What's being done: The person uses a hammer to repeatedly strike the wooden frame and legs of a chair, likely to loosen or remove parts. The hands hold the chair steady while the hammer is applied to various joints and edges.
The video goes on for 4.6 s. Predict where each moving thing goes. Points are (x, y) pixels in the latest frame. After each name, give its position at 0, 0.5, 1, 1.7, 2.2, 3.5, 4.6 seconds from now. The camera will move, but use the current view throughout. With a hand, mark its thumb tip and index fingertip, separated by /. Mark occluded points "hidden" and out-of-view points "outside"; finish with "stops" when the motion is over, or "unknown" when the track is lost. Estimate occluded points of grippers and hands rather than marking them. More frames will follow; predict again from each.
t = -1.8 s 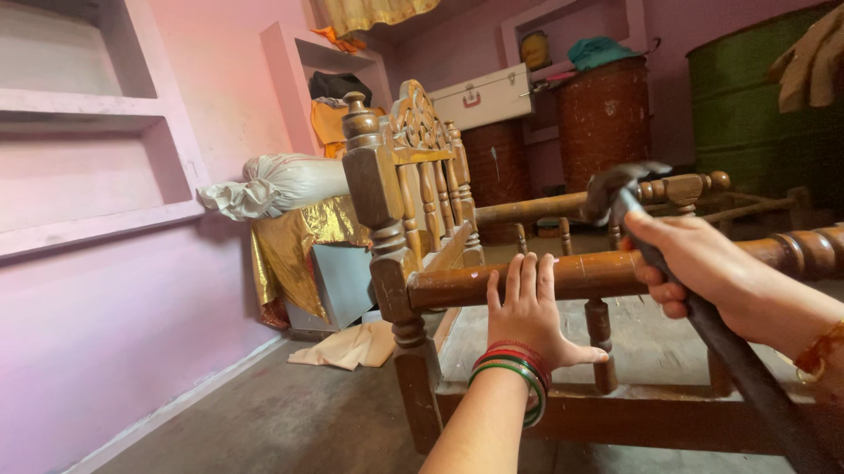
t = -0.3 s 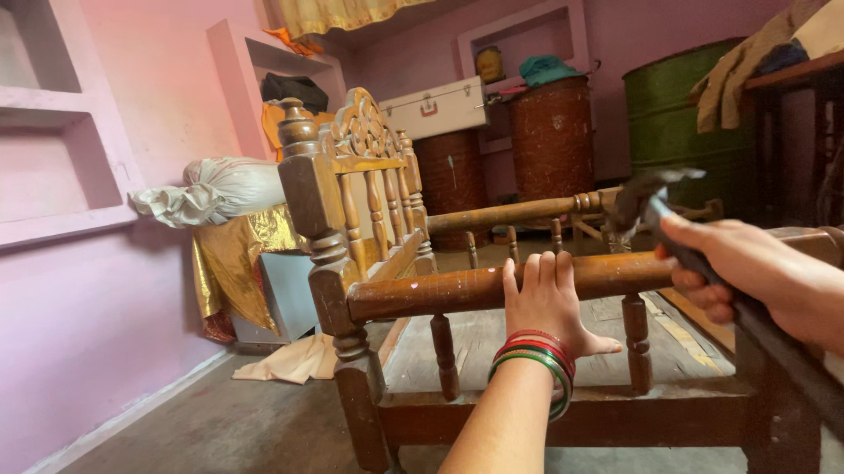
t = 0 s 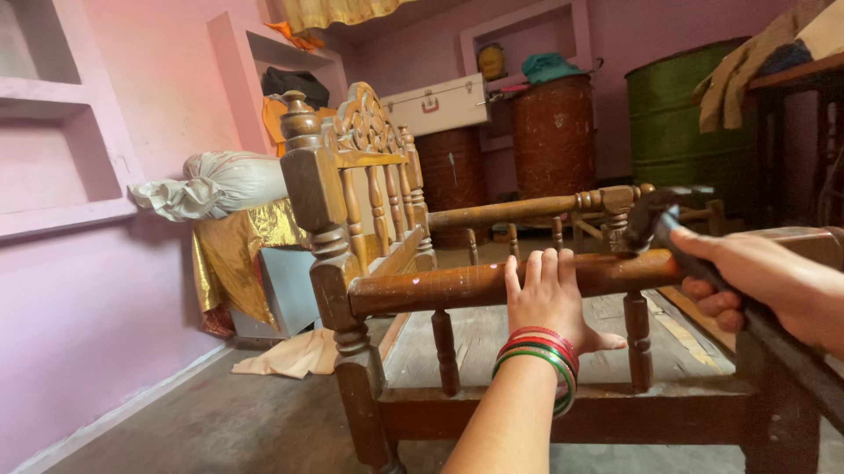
claw hammer with black handle: (738, 302) (728, 273) (736, 283) (751, 317) (753, 307) (749, 307) (735, 325)
right hand: (682, 231)/(683, 272) (682, 212)/(681, 254) (692, 204)/(686, 247) (671, 217)/(685, 268) (695, 198)/(691, 246) (690, 198)/(682, 249) (690, 215)/(685, 261)

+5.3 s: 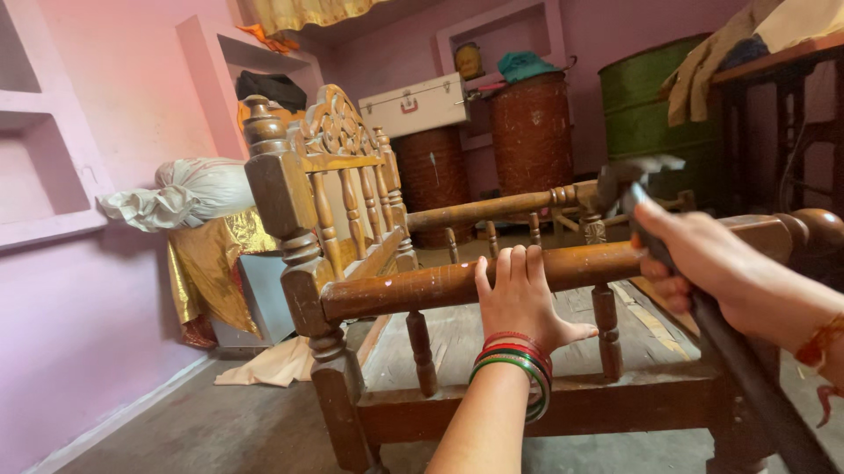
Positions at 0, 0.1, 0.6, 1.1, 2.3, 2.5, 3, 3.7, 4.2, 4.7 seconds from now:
right hand: (644, 202)/(654, 254) (650, 181)/(647, 228) (657, 181)/(650, 226) (658, 183)/(654, 230) (648, 203)/(644, 250) (631, 224)/(643, 271) (648, 213)/(643, 256) (640, 228)/(647, 271) (660, 209)/(657, 254) (653, 194)/(650, 244)

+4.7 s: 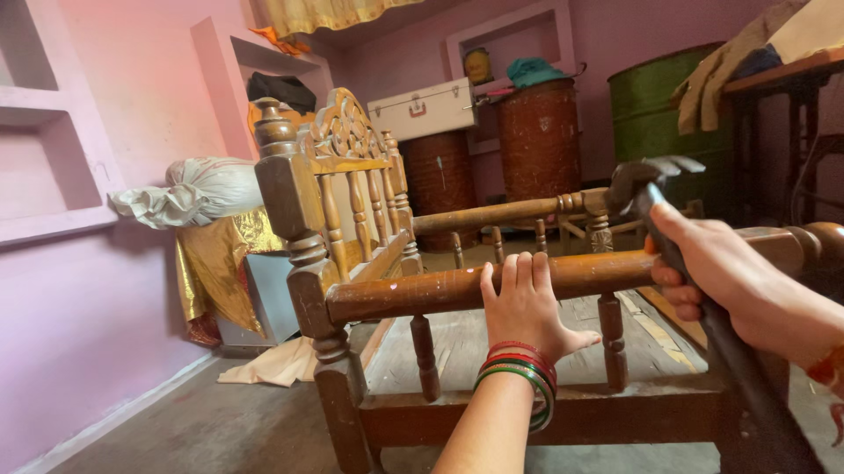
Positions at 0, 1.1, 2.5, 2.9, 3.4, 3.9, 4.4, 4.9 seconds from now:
claw hammer with black handle: (711, 309) (719, 332) (828, 296) (831, 302) (827, 319) (818, 318) (822, 319) (801, 317)
left hand: (596, 339)/(537, 253) (588, 343)/(535, 254) (693, 336)/(619, 243) stops
right hand: (659, 207)/(655, 256) (648, 237)/(661, 291) (790, 186)/(774, 237) (787, 194)/(777, 245) (783, 205)/(776, 255) (765, 211)/(761, 257) (758, 205)/(755, 257) (768, 200)/(755, 243)

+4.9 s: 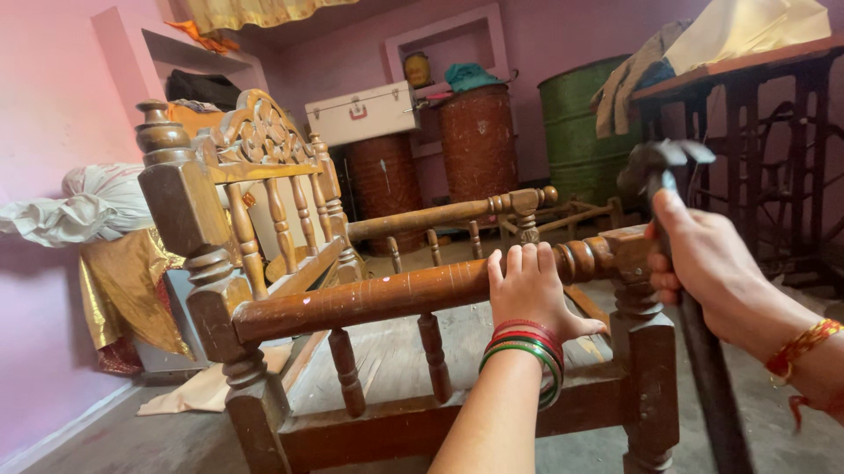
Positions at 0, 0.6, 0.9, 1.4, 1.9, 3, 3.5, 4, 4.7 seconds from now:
claw hammer with black handle: (692, 309) (697, 320) (709, 299) (710, 317) (721, 315) (719, 307) (732, 308) (720, 310) (587, 315)
left hand: (604, 329)/(539, 246) (602, 328)/(540, 247) (601, 328)/(538, 245) (604, 328)/(539, 243) (605, 330)/(539, 244) (603, 327)/(541, 244) (603, 330)/(538, 244) (606, 330)/(538, 244) (507, 353)/(468, 250)
right hand: (662, 200)/(653, 241) (663, 204)/(661, 250) (685, 184)/(673, 229) (676, 206)/(672, 254) (669, 215)/(672, 260) (690, 196)/(680, 245) (697, 195)/(689, 244) (656, 220)/(661, 267) (538, 226)/(545, 275)

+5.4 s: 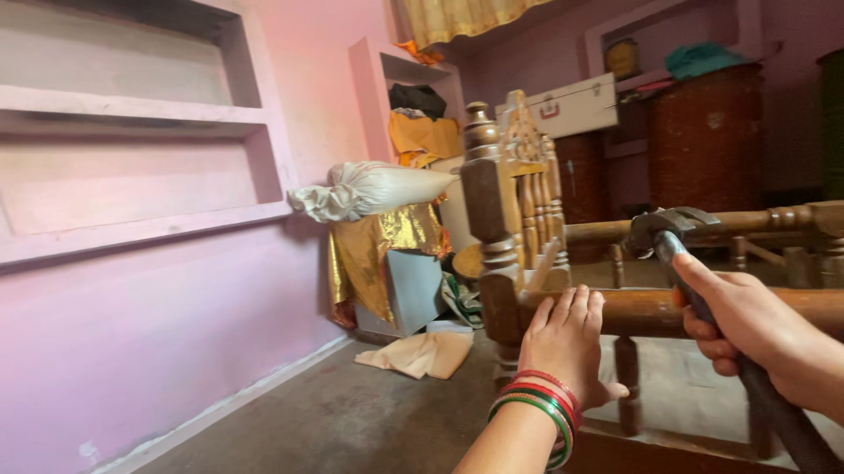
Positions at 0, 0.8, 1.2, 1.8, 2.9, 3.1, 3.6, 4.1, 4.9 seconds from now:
claw hammer with black handle: (738, 355) (644, 285) (602, 194) (582, 153) (575, 94) (574, 98) (572, 111) (579, 113) (581, 120)
left hand: (622, 393)/(591, 288) (532, 240)/(487, 185) (509, 144)/(474, 108) (509, 161)/(449, 130) (534, 186)/(463, 137) stops
right hand: (686, 269)/(687, 320) (621, 220)/(611, 262) (560, 99)/(554, 146) (526, 69)/(533, 119) (513, 59)/(535, 105) (512, 60)/(538, 104) (511, 51)/(532, 101) (519, 59)/(542, 105) (522, 50)/(542, 100)

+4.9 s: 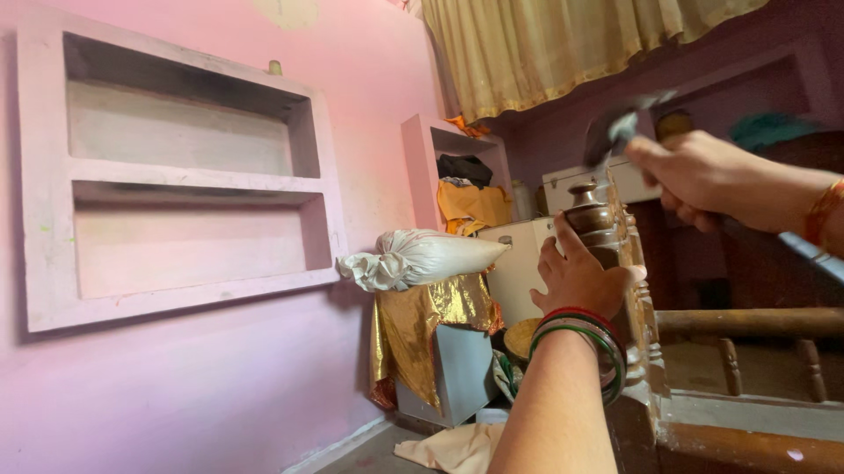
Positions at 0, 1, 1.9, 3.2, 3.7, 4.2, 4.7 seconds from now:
claw hammer with black handle: (712, 211) (694, 202) (497, 227) (492, 206) (503, 193) stops
left hand: (646, 275)/(550, 217) (588, 216)/(550, 221) (530, 199)/(526, 194) (535, 185)/(527, 168) (545, 171)/(533, 155) (547, 171)/(536, 148) (551, 175)/(537, 153)
right hand: (634, 135)/(655, 187) (633, 138)/(639, 181) (569, 263)/(608, 197) (567, 260)/(607, 206) stops

